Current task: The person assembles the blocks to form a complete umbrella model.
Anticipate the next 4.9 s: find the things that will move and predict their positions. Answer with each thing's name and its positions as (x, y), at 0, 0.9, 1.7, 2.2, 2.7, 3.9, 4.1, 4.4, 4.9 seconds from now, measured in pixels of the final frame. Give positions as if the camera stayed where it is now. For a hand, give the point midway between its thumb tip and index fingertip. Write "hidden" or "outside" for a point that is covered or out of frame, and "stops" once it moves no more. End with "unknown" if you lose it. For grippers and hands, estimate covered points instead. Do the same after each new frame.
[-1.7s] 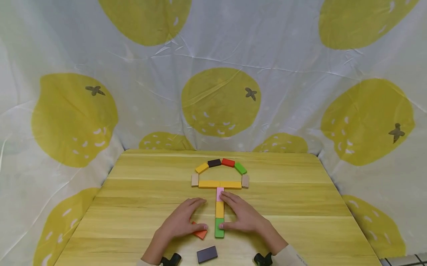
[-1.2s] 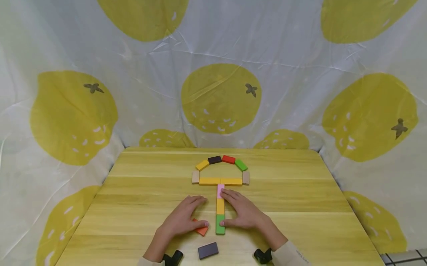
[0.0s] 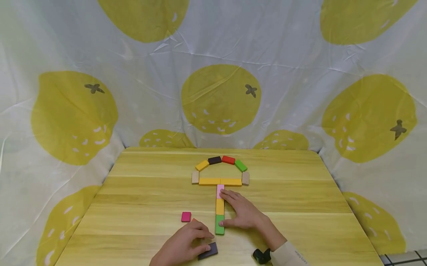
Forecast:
dark purple rectangular block: (209, 250) (207, 245) (204, 240) (210, 244) stops

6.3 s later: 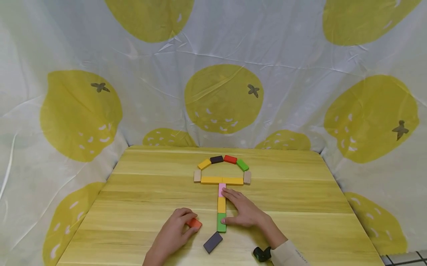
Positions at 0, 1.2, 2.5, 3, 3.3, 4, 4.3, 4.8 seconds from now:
orange rectangular block: (193, 222) (197, 229) (197, 234) (197, 236) stops
left hand: (193, 225) (197, 238) (200, 244) (200, 246) (201, 247) (201, 247) (201, 247) (200, 240)

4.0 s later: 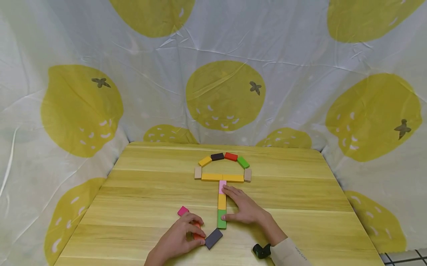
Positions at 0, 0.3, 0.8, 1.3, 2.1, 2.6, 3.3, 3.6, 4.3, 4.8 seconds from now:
magenta square block: (183, 211) (183, 211) (183, 211) (183, 211) (185, 211) (189, 210) (193, 215) stops
left hand: (201, 242) (201, 242) (200, 236) (180, 212) (180, 211) (184, 210) (187, 215) stops

